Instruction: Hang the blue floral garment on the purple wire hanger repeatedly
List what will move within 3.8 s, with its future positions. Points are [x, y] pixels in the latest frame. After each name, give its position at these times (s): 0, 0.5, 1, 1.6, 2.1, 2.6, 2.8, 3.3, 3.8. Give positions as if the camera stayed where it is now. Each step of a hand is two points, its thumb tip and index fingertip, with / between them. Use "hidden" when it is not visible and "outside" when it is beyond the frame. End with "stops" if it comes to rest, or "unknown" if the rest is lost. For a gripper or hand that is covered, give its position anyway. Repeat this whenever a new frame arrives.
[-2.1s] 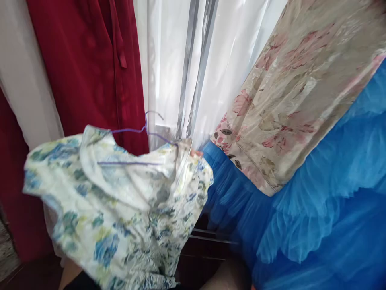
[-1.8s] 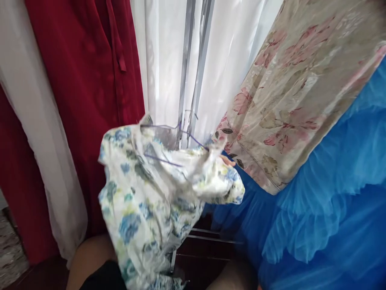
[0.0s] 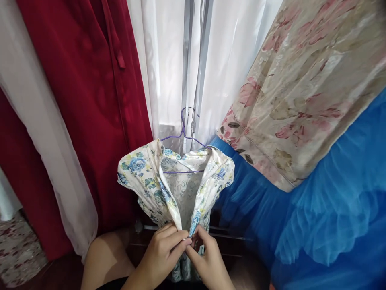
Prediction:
blue floral garment: [178, 197] [183, 208] [179, 208] [170, 199] [174, 202] [171, 208] [171, 207] [171, 189] [193, 227]
left hand: [187, 241]/[190, 247] [187, 172]/[187, 174] [183, 156]/[183, 155] [180, 163]/[186, 158] [177, 165]/[184, 159] [177, 155]/[181, 148] [179, 162]/[184, 156] [117, 138]/[109, 133] [173, 221]/[169, 217]
right hand: [186, 245]/[189, 246] [199, 251]/[210, 264] [197, 235]/[196, 243] [185, 162]/[184, 169] [185, 166]/[185, 169] [186, 171]/[185, 176] [185, 162]/[185, 174] [177, 193]/[181, 204] [199, 231]/[199, 243]

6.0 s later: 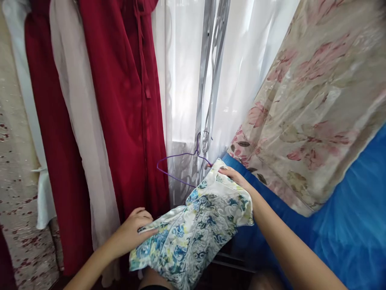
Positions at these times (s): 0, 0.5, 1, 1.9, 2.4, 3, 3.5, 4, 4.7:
blue floral garment: [196, 226] [200, 214] [203, 215] [173, 239] [147, 260] [211, 214] [201, 221] [200, 218] [206, 212]
purple wire hanger: [188, 165] [188, 165] [188, 165] [180, 195] [174, 215] [228, 158] [210, 168] stops
left hand: [158, 227]/[152, 232] [164, 154]/[163, 153] [162, 165]/[160, 172] unknown
right hand: [218, 170]/[213, 168] [221, 167]/[221, 170] [254, 183]/[243, 190] [208, 260]/[195, 222] [238, 217]/[236, 231] [284, 183]/[279, 187] [268, 225]/[273, 218] [200, 246]/[201, 254] [209, 261]/[214, 274]

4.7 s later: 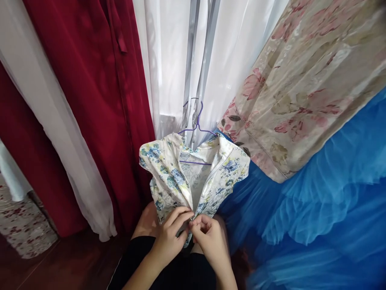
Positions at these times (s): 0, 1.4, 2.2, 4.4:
blue floral garment: [190, 184] [186, 193] [179, 184] [183, 215]
left hand: [185, 224]/[192, 217] [198, 158]/[200, 158] [164, 128]/[163, 126] [150, 187]/[152, 181]
right hand: [189, 222]/[193, 231] [200, 205]/[199, 209] [191, 167]/[191, 176] [217, 195]/[216, 183]

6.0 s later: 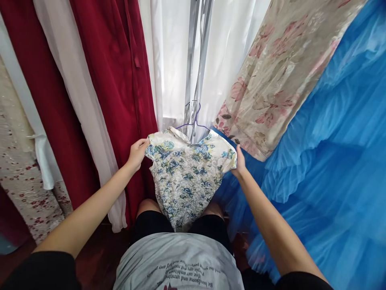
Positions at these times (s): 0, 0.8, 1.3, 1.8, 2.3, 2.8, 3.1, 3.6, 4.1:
blue floral garment: [188, 173] [180, 166] [175, 161] [180, 173] [186, 174] [186, 172] [187, 169] [186, 171] [185, 176]
purple wire hanger: [194, 127] [192, 120] [191, 112] [191, 135] stops
right hand: [227, 144]/[215, 151] [232, 182]/[229, 189] [220, 180]/[221, 183] [184, 192]/[187, 198] [191, 191]/[194, 198] [192, 194]/[196, 203] [190, 193]/[190, 199] [189, 133]/[190, 137] [189, 137]/[190, 143]

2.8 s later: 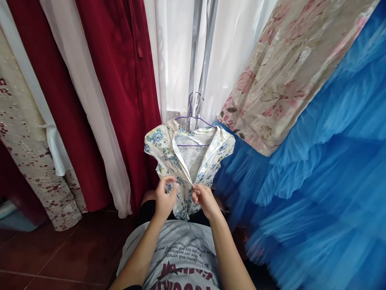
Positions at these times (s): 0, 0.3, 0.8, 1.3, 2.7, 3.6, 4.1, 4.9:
blue floral garment: [187, 165] [188, 162] [188, 165] [186, 168] [194, 194] [189, 166] [184, 160] [190, 162]
left hand: [177, 186]/[173, 179] [195, 194]/[195, 191] [189, 194]/[189, 195] [188, 127]/[193, 130] [205, 165]/[209, 162] [159, 151]/[161, 156] [150, 123]/[154, 123] [170, 120]/[166, 125]
right hand: [193, 187]/[196, 195] [191, 185]/[190, 192] [191, 126]/[192, 131] [190, 130]/[191, 136] [201, 169]/[197, 168] [203, 127]/[203, 129] [210, 130]/[210, 134] [230, 119]/[228, 125]

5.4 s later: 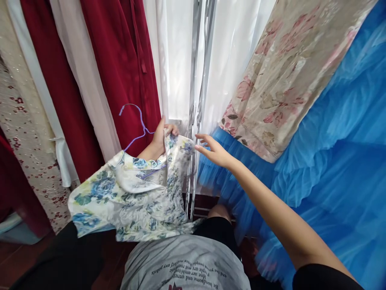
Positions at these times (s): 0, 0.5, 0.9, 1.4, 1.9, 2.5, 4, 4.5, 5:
blue floral garment: [142, 193] [199, 169] [199, 174] [195, 173] [198, 168] [197, 175] [224, 206] [221, 183] [203, 177]
purple wire hanger: [144, 137] [216, 127] [200, 135] stops
left hand: [161, 113]/[167, 133] [167, 130]/[180, 137] [182, 174]/[181, 168] [182, 185]/[179, 179] [200, 194]/[202, 192] [197, 142]/[201, 137] [214, 205]/[210, 208] [198, 177]/[196, 175] [183, 166]/[186, 170]
right hand: [195, 146]/[192, 140] [243, 143]/[240, 148] [236, 144]/[233, 146] [197, 182]/[199, 190] [200, 173]/[201, 179] [205, 134]/[205, 141] [234, 185]/[230, 184] [253, 156]/[249, 153] [225, 134]/[222, 134]

